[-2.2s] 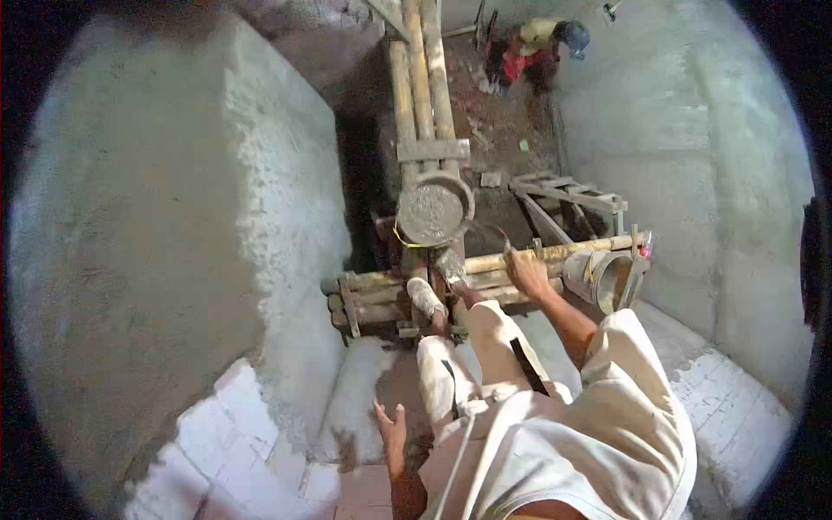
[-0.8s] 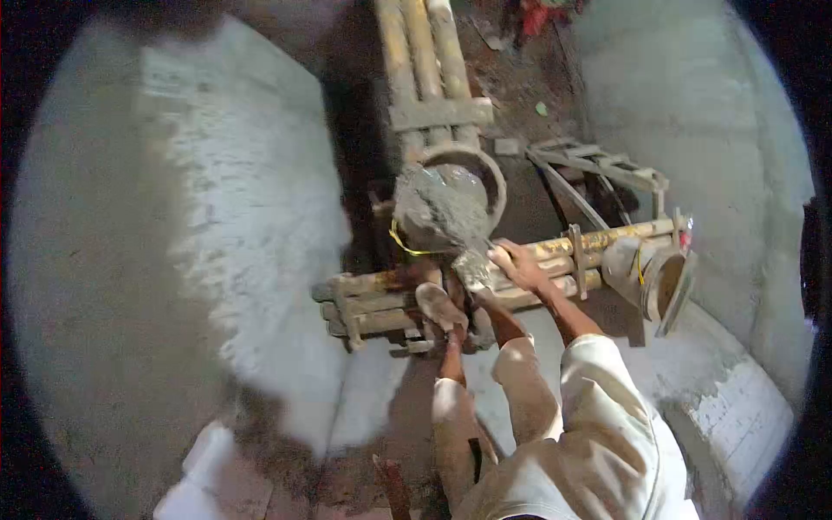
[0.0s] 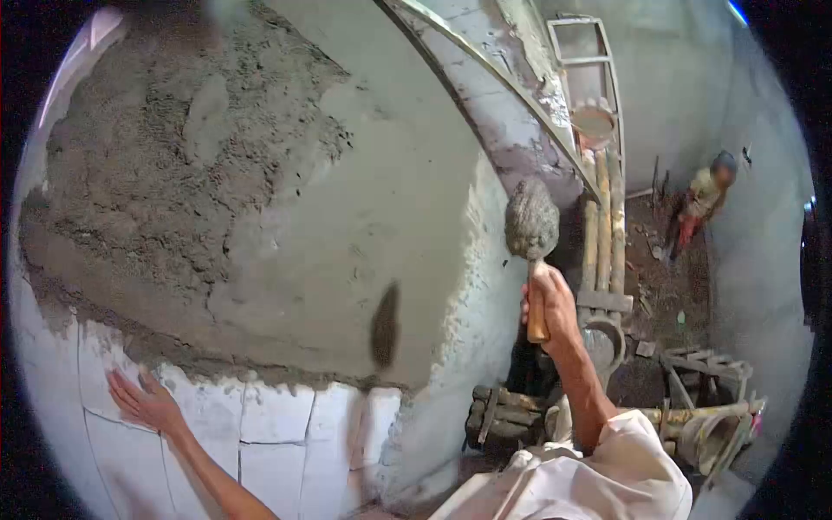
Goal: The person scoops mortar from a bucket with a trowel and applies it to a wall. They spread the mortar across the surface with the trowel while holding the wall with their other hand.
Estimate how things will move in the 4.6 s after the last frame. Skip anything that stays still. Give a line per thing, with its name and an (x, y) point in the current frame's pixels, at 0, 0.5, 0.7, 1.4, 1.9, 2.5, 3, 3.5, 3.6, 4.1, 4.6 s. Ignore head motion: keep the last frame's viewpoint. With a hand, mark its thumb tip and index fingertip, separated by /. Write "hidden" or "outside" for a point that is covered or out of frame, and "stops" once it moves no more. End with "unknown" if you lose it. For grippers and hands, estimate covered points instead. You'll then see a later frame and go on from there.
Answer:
steel trowel with wooden handle: (533, 240) (427, 60) (249, 171) (360, 161) (311, 247) (358, 120) (380, 99) (321, 165) (311, 190) (339, 134) (337, 121)
left hand: (140, 368)/(114, 364) (138, 355)/(108, 352) (141, 357)/(112, 351) (148, 354)/(114, 344) (148, 362)/(114, 357) (121, 355)/(102, 366) (125, 342)/(101, 352) (127, 367)/(106, 373) (125, 359)/(105, 364) (122, 344)/(101, 355) (123, 342)/(103, 343)
right hand: (538, 272)/(532, 274) (392, 110)/(406, 98) (259, 227)/(270, 202) (375, 164)/(365, 179) (340, 261)/(346, 270) (389, 133)/(395, 129) (394, 105)/(398, 119) (332, 175)/(334, 194) (331, 205)/(338, 218) (372, 144)/(382, 141) (346, 129)/(351, 144)

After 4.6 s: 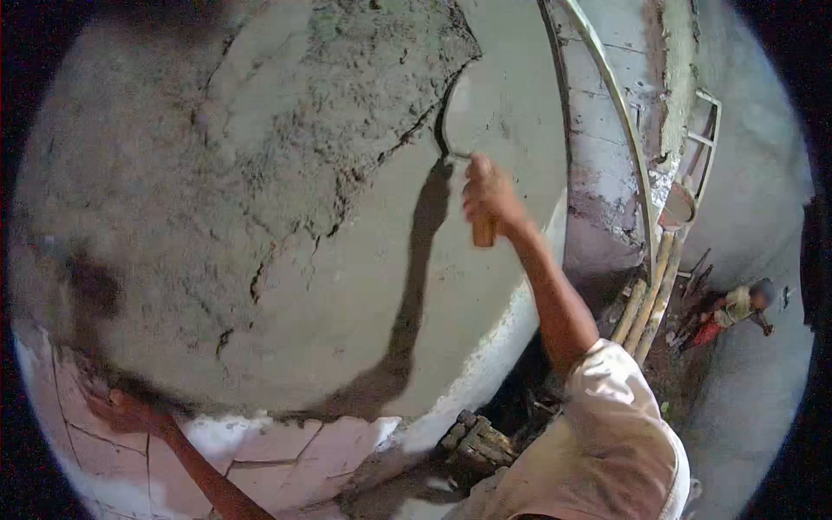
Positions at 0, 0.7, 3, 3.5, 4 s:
steel trowel with wooden handle: (462, 133) (385, 263) hidden hidden (584, 440)
right hand: (474, 155)/(468, 172) (431, 297)/(445, 292) unknown

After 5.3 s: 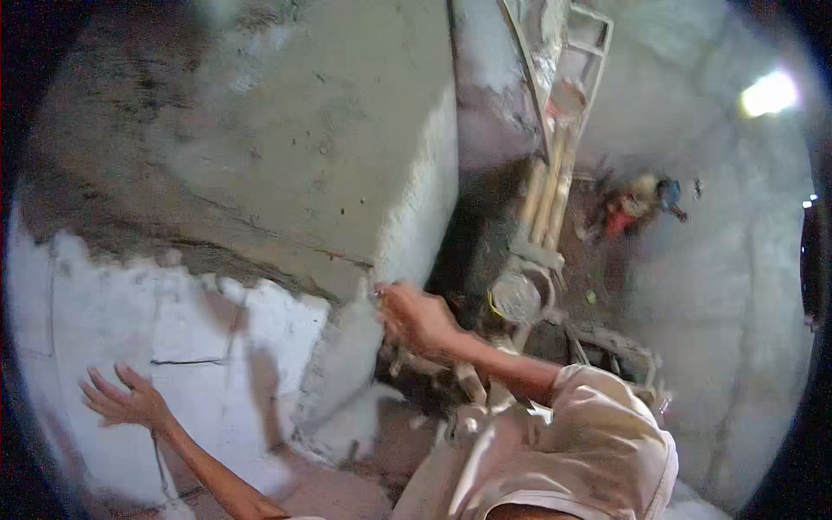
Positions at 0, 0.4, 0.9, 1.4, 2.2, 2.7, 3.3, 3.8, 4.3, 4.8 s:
steel trowel with wooden handle: (358, 264) (533, 282) (533, 284) (523, 302) (560, 258) (669, 20) outside outside outside outside
left hand: (135, 361)/(106, 360) (437, 422)/(419, 410) (433, 418)/(417, 414) (430, 415)/(411, 409) (248, 386)/(215, 379) (69, 280)/(40, 287) (71, 272)/(40, 290) (60, 235)/(31, 254) (58, 233)/(32, 252) (63, 216)/(30, 246)
right hand: (385, 318)/(386, 290) (546, 295)/(545, 287) (536, 293)/(538, 292) (531, 302)/(534, 306) (567, 279)/(558, 284) (611, 7)/(634, 26) (232, 38)/(239, 10) (402, 5)/outside outside outside

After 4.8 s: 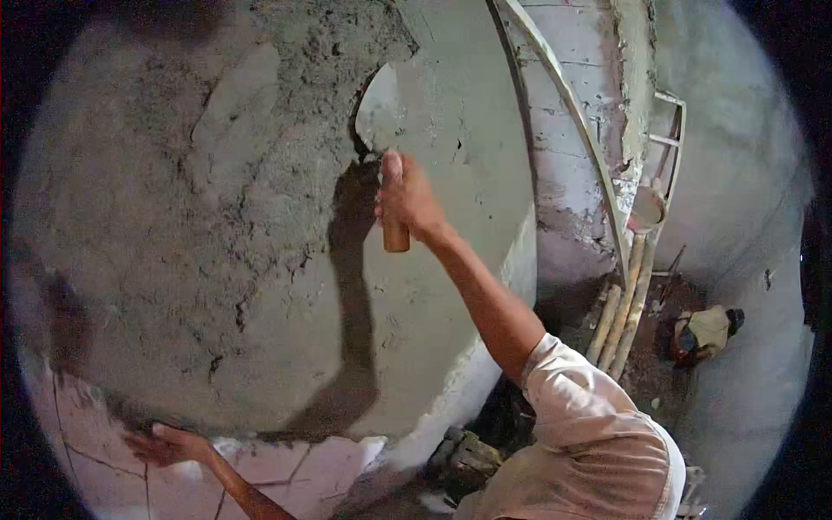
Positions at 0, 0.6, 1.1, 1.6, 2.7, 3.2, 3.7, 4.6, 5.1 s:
steel trowel with wooden handle: (381, 130) (452, 164) (359, 245) (427, 172) (508, 393) (630, 518) (467, 460) outside (588, 442)
left hand: (154, 423)/(124, 429) (153, 418)/(124, 424) (149, 423)/(125, 423) (149, 430)/(131, 429) (176, 429)/(145, 422) outside (415, 513)/(398, 500) (437, 514)/(419, 502) outside
right hand: (387, 152)/(384, 167) (465, 172)/(451, 183) (384, 284)/(392, 283) (453, 208)/(462, 207) (521, 408)/(518, 403) (615, 510)/(621, 509) (492, 480)/(500, 468) outside (594, 462)/(597, 455)

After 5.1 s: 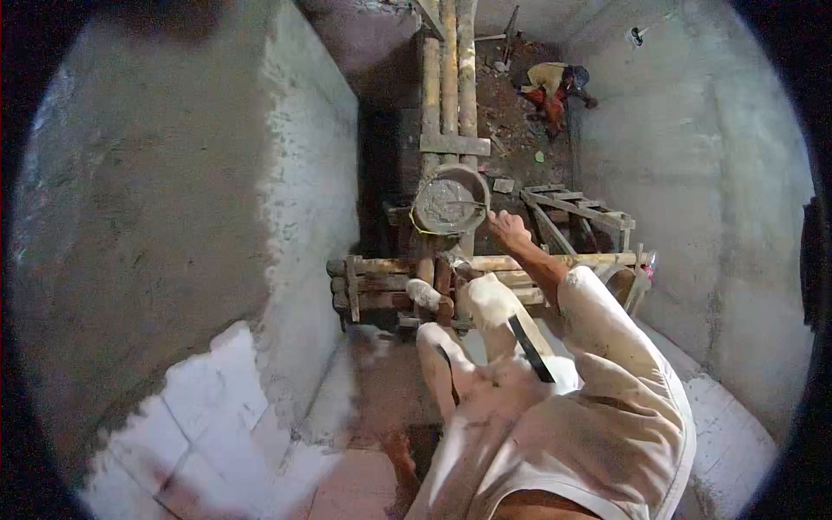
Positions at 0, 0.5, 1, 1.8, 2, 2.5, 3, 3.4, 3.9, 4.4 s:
steel trowel with wooden handle: (468, 204) (450, 196) (471, 191) (453, 210) (454, 212) (435, 211) (175, 136) hidden outside hidden
left hand: (394, 423)/(379, 426) (376, 279)/(371, 279) (412, 201)/(410, 209) (419, 196)/(416, 193) (402, 202)/(392, 200) (311, 361)/(287, 362) unknown
right hand: (491, 226)/(490, 216) (465, 210)/(464, 203) (492, 205)/(489, 195) (469, 220)/(475, 222) (468, 223)/(473, 225) (452, 237)/(447, 239) (363, 249)/(273, 239) unknown

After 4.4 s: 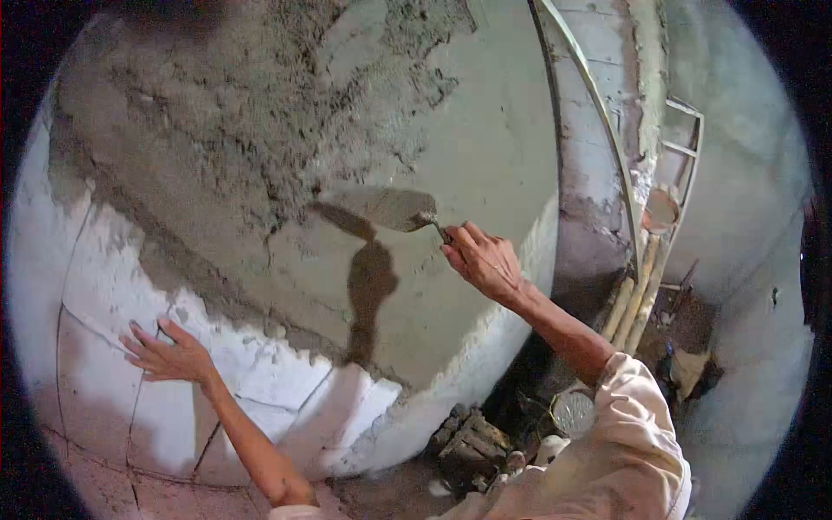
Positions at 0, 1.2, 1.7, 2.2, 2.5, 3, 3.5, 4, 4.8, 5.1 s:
steel trowel with wooden handle: (403, 212) (439, 195) (335, 273) (369, 231) (318, 300) (414, 265) (469, 366) (588, 401) (573, 422) (577, 414)
left hand: (161, 314)/(131, 318) (161, 311)/(132, 314) (162, 309)/(132, 313) (165, 309)/(134, 314) (168, 313)/(136, 316) (175, 316)/(138, 322) (169, 319)/(138, 322) (486, 402)/(476, 392) (550, 397)/(546, 404) (472, 437)/(464, 438)
right hand: (444, 250)/(451, 234) (450, 217)/(434, 229) (372, 303)/(379, 303) (374, 267)/(370, 272) (360, 334)/(368, 324) (417, 283)/(406, 293) (477, 394)/(486, 390) (595, 419)/(601, 412) (580, 424)/(583, 424) (584, 429)/(588, 429)

